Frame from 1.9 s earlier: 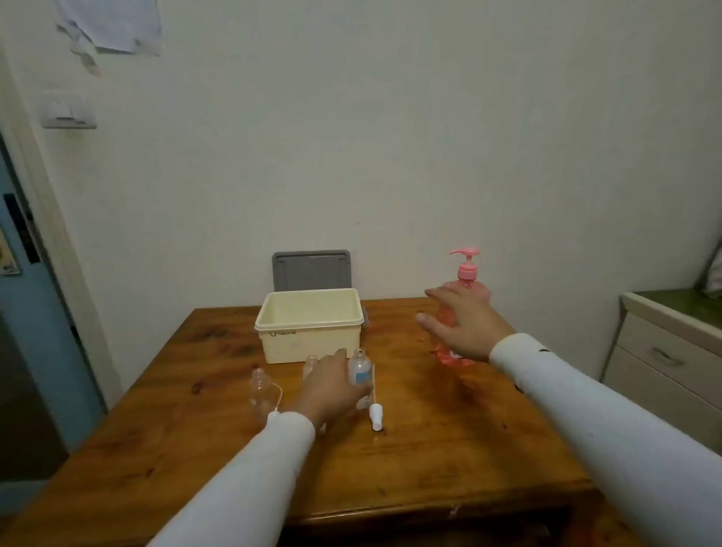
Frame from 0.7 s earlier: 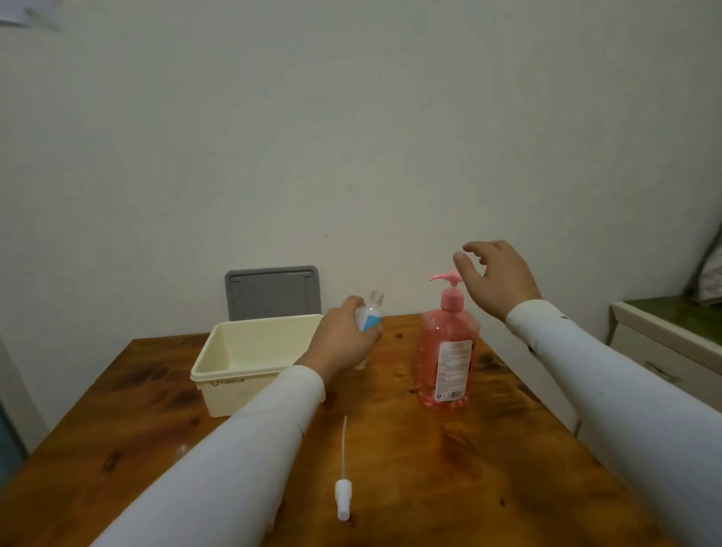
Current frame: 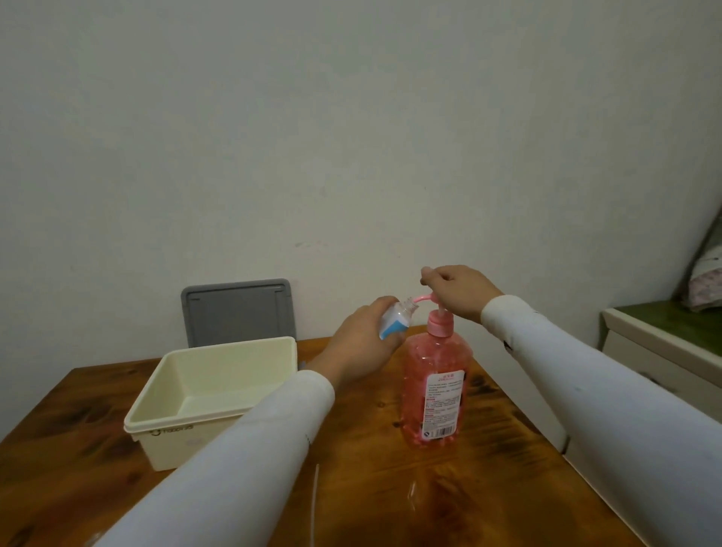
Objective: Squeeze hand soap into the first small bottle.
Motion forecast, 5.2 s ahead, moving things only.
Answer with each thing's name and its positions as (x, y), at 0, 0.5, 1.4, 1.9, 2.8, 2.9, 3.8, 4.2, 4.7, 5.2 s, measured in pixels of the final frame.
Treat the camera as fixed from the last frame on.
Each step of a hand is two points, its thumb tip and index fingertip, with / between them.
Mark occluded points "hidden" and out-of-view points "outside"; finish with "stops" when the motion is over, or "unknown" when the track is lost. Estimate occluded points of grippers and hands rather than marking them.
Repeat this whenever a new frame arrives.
right hand: (427, 266)/(427, 289) (423, 274)/(418, 294) (425, 288)/(423, 310) (425, 289)/(419, 309) (426, 286)/(423, 306) (426, 294)/(423, 315) (427, 292)/(419, 308) (427, 282)/(418, 293) stops

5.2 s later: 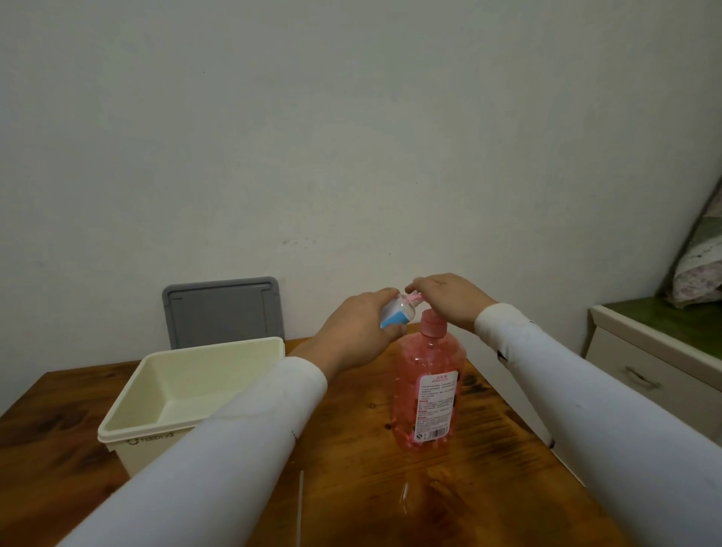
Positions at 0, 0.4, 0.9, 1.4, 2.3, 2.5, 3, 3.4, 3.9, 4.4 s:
right hand: (418, 283)/(408, 294) (419, 285)/(410, 297) (419, 282)/(410, 298) (420, 283)/(410, 299) (423, 310)/(413, 296) (420, 281)/(411, 294) (420, 285)/(413, 294) (422, 300)/(414, 300) (421, 310)/(414, 299) (421, 308)/(415, 298)

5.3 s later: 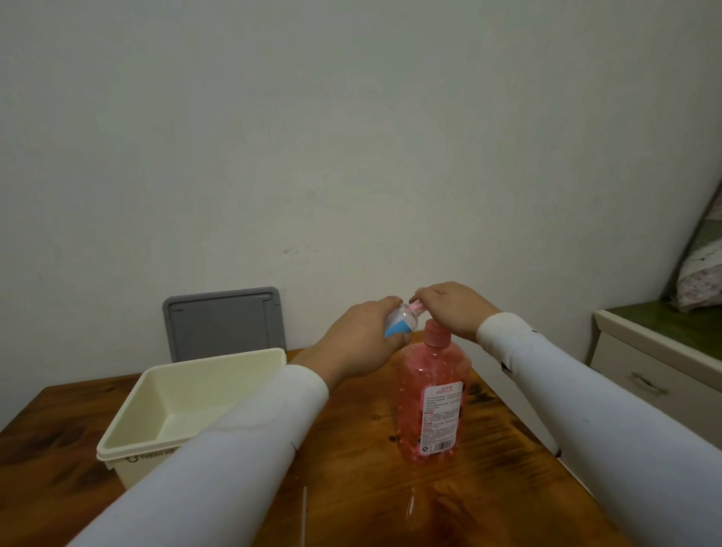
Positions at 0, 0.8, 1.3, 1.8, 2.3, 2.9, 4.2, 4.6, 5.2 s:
right hand: (427, 295)/(419, 303) (423, 303)/(416, 316) (424, 314)/(416, 307) (424, 323)/(418, 302) (423, 318)/(416, 307) (423, 305)/(414, 308) (421, 288)/(412, 306) stops

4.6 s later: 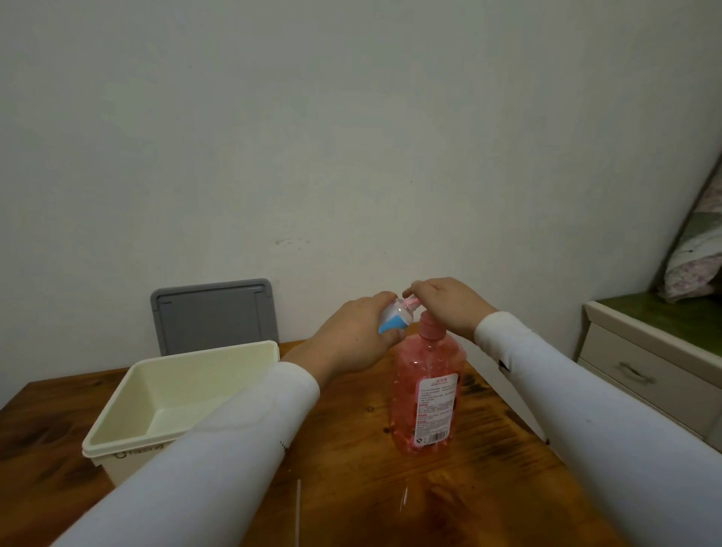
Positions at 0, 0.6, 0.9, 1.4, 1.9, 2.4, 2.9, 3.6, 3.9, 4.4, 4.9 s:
right hand: (418, 282)/(406, 299) (418, 280)/(406, 296) (418, 301)/(407, 305) (418, 291)/(406, 307) (419, 286)/(408, 302) (418, 280)/(404, 298) (417, 281)/(409, 301) (419, 286)/(406, 303) (418, 285)/(405, 301) (417, 291)/(406, 305) (417, 292)/(405, 307)

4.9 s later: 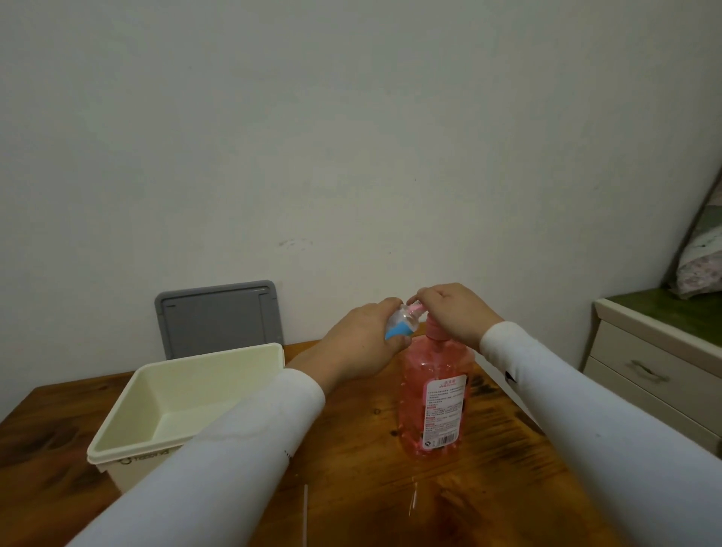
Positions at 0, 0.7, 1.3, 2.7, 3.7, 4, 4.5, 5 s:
right hand: (423, 293)/(411, 308) (422, 283)/(407, 300) (423, 277)/(407, 294) (424, 294)/(407, 306) (422, 280)/(406, 296) (423, 288)/(407, 302) stops

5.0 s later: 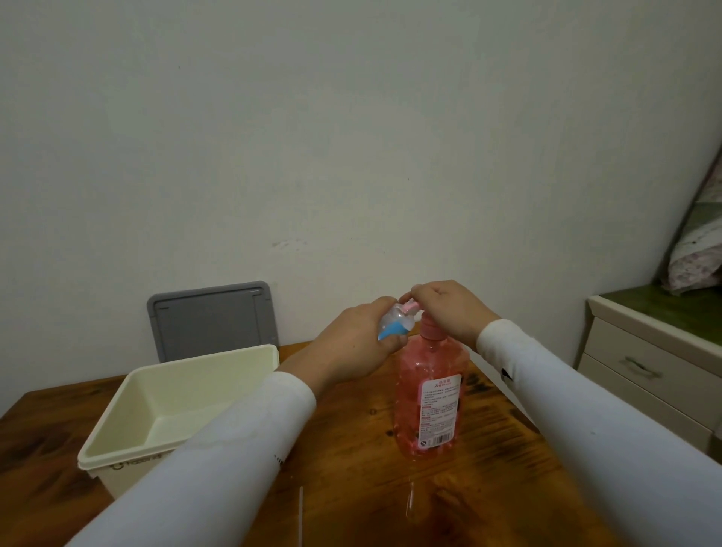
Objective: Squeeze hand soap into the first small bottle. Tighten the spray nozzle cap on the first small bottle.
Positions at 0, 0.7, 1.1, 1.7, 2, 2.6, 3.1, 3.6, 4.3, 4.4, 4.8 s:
small clear bottle with blue label: (389, 328) (380, 335) (370, 343) (329, 369) (302, 419) (242, 482) (229, 484) (254, 494) (264, 500) stops
white spray nozzle cap with tube: (300, 519) (300, 519) (300, 519) (300, 519) (300, 519) (322, 546) (349, 382) (389, 282) (341, 342) (334, 352) (336, 360)
left hand: (408, 331)/(400, 296) (405, 329)/(393, 300) (393, 337)/(378, 307) (353, 357)/(333, 322) (328, 403)/(308, 364) (268, 463)/(245, 412) (256, 465)/(236, 413) (284, 488)/(268, 425) (298, 493)/(284, 430) (299, 492)/(287, 427) (301, 495)/(295, 419)
right hand: (416, 288)/(399, 304) (418, 256)/(402, 270) (419, 253)/(405, 269) (429, 281)/(418, 294) (366, 402)/(366, 375) outside (324, 455)/(320, 418) (370, 329)/(354, 328) (298, 413)/(293, 384) (287, 430)/(280, 408) (280, 438)/(289, 422)

